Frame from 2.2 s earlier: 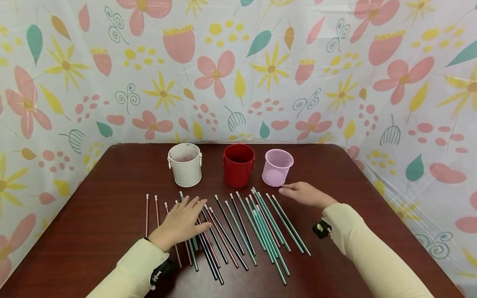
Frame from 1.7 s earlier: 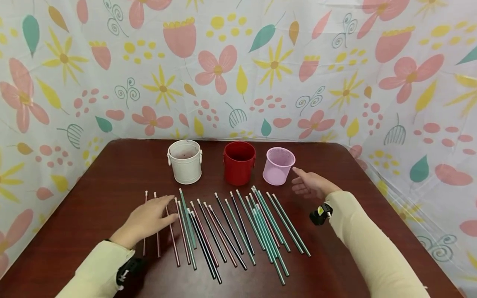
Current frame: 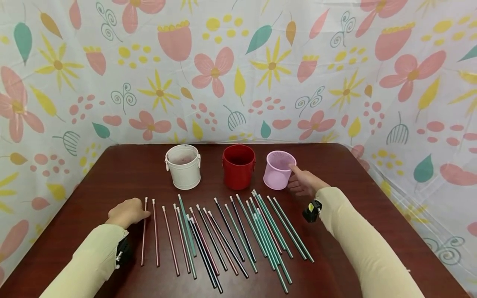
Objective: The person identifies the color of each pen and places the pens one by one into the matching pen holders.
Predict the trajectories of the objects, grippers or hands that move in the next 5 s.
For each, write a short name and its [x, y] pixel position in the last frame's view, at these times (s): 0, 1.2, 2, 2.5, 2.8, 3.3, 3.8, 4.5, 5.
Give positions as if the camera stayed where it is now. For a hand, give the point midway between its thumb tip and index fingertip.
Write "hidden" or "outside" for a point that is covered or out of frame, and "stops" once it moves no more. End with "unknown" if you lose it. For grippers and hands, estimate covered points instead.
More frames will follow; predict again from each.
red pencil: [144, 232] [145, 204] [152, 144] [160, 127] [171, 140] [172, 146] [178, 150] [177, 149] [168, 154]
left hand: [151, 216] [157, 183] [157, 136] [168, 120] [178, 129] [180, 141] [186, 147] [187, 155] [180, 157]

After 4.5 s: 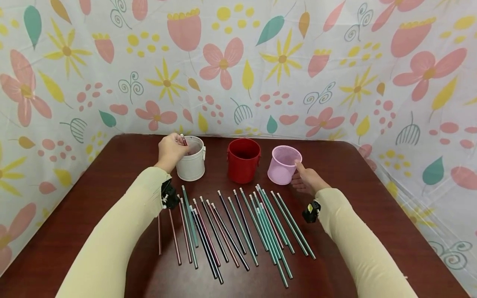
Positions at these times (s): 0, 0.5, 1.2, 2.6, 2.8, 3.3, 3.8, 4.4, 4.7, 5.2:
red pencil: [183, 142] [174, 147] stops
red pencil: [160, 230] [160, 230] [160, 230] [160, 230] [158, 223] [155, 202] [161, 187] [172, 151] [170, 152] [161, 132]
left hand: [193, 148] [185, 150] [179, 150] [167, 202] [168, 203] [169, 198] [178, 179] [180, 153] [178, 144] [165, 123]

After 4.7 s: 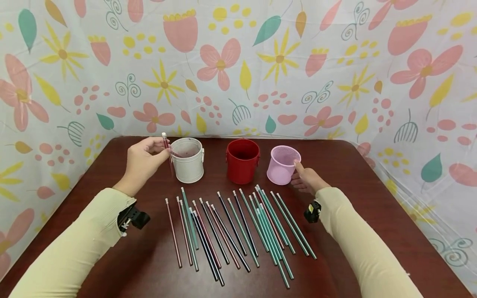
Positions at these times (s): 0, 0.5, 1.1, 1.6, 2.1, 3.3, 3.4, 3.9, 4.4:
red pencil: [168, 155] [159, 135] [174, 130] [175, 143] [168, 149] stops
left hand: [176, 146] [163, 125] [176, 124] [179, 136] [178, 146] [172, 149] [172, 152] [173, 200] [176, 205]

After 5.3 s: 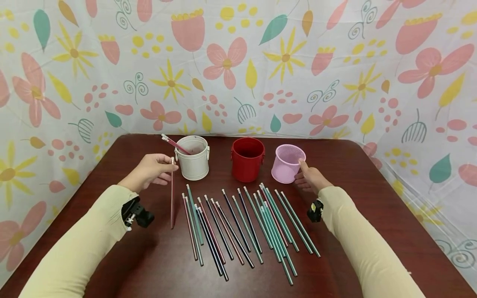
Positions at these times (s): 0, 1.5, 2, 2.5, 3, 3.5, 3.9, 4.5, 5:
red pencil: [172, 194] [173, 141] [177, 146] [177, 146] [177, 146] hidden hidden hidden hidden
red pencil: [189, 227] [189, 227] [189, 227] [189, 227] [189, 227] [189, 227] [192, 228] [171, 219] [187, 181]
left hand: [184, 167] [173, 131] [181, 139] [180, 144] [188, 186] [192, 202] [193, 204] [194, 196] [192, 159]

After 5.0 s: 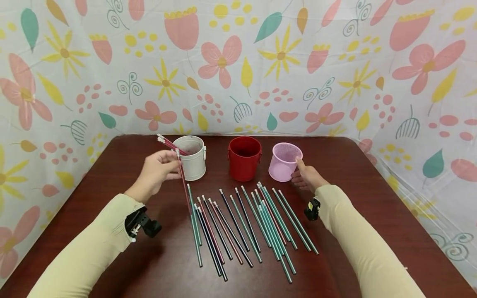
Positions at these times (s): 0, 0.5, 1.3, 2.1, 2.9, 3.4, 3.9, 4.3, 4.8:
red pencil: [184, 182] [163, 137] [167, 141] [173, 146] [172, 147] hidden hidden hidden hidden
red pencil: [211, 230] [211, 230] [211, 230] [211, 230] [211, 230] [211, 230] [214, 228] [212, 225] [209, 199]
left hand: [189, 160] [152, 121] [166, 132] [175, 146] [202, 186] [205, 201] [208, 202] [210, 195] [212, 173]

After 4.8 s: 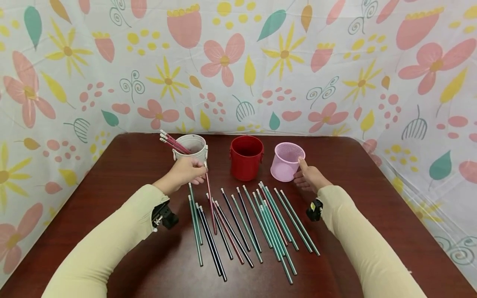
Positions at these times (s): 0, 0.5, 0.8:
red pencil: [211, 199] [199, 154] hidden
left hand: [214, 173] [201, 139] unknown

